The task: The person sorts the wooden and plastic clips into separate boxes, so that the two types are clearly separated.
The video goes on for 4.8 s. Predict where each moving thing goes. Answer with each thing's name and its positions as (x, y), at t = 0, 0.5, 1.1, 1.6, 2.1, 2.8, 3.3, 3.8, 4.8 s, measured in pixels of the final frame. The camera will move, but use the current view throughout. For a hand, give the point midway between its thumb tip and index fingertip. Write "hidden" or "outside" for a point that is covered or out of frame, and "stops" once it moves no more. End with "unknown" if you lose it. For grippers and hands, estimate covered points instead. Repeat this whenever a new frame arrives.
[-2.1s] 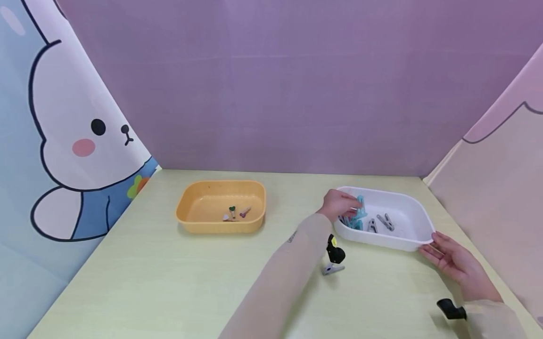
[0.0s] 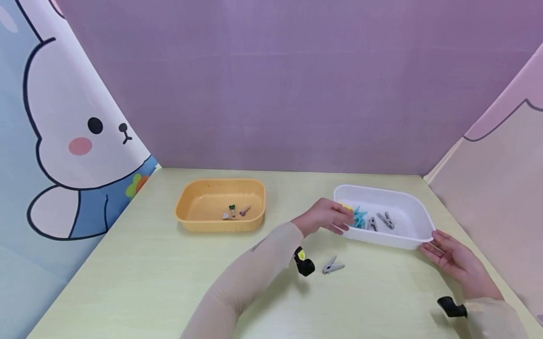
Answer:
gray plastic clip: (332, 266) (332, 266) (332, 266) (333, 267) (334, 266) (334, 244) (341, 227) (345, 219) (351, 202)
left hand: (352, 221) (340, 245) (336, 261) (335, 267) (334, 266) (337, 243) (341, 228) (344, 218) (352, 197)

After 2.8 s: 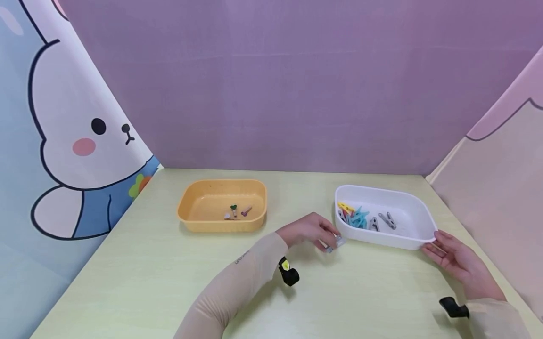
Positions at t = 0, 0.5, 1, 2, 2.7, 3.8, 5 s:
gray plastic clip: (335, 244) (342, 227) (346, 219) (353, 202) (352, 198) (350, 208) (353, 203)
left hand: (338, 243) (342, 228) (346, 218) (354, 198) (352, 194) (349, 199) (332, 195)

